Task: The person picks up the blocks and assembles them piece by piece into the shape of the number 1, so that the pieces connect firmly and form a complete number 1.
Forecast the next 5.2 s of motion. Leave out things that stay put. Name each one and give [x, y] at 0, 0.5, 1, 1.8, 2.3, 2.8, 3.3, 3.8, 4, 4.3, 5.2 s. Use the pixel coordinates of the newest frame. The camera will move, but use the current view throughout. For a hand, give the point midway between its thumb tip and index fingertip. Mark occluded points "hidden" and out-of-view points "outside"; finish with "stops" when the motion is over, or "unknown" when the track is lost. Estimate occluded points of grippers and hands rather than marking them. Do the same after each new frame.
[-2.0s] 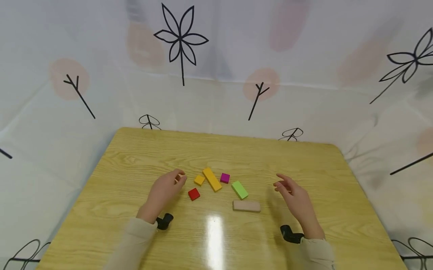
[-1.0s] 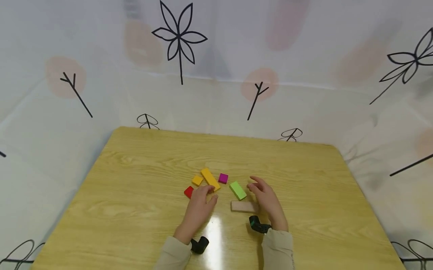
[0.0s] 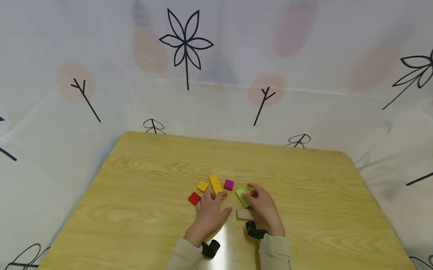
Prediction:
long yellow block: [216, 186] [220, 186] [222, 187] [226, 193] [227, 197] [226, 203] [224, 208] [223, 211] [223, 213] [221, 218] [221, 220]
light green block: [244, 198] [243, 197] [245, 197] [247, 196] [252, 189] [254, 186] [251, 185] [245, 186] [238, 188] [228, 193] [225, 202]
small purple block: [229, 184] [229, 184] [231, 185] [238, 190] [243, 196] stops
left hand: [235, 201] [234, 203] [235, 205] [232, 206] [228, 202] [226, 206] [224, 209] [223, 211] [222, 213] [224, 218] [223, 221]
right hand: [251, 190] [250, 192] [250, 191] [253, 191] [259, 185] [262, 181] [257, 181] [251, 182] [243, 184] [232, 189] [229, 198]

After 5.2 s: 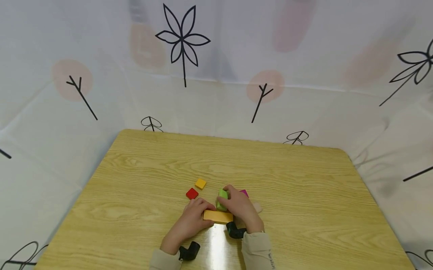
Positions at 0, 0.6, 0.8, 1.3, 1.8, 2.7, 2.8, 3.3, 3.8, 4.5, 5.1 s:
right hand: [227, 195] [225, 197] [224, 198] [224, 199] [223, 200] [233, 187] [237, 186] [252, 188] [259, 195] [261, 198] [255, 202]

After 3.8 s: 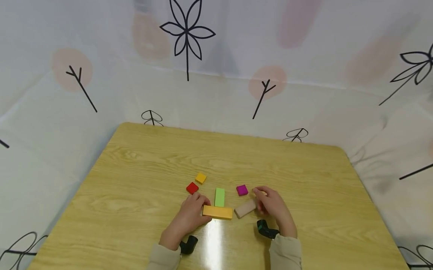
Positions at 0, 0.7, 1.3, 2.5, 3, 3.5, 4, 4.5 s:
right hand: [259, 190] [261, 194] [255, 197] [254, 198] [255, 198] [256, 197] stops

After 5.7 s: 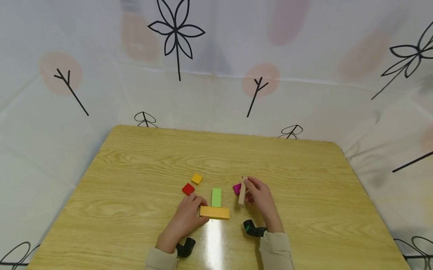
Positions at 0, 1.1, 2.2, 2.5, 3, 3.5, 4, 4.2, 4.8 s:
long plain wooden block: [243, 191] [231, 181] [220, 175] [218, 176] stops
right hand: [250, 179] [238, 166] [225, 164] [224, 166] [224, 167] stops

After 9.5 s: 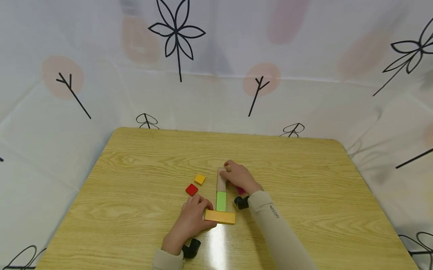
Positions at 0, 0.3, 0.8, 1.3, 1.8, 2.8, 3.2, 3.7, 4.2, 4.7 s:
right hand: [228, 169] [229, 168] [234, 166] [242, 166] [247, 169] [250, 172] [249, 174] [250, 176] [251, 178] [248, 180]

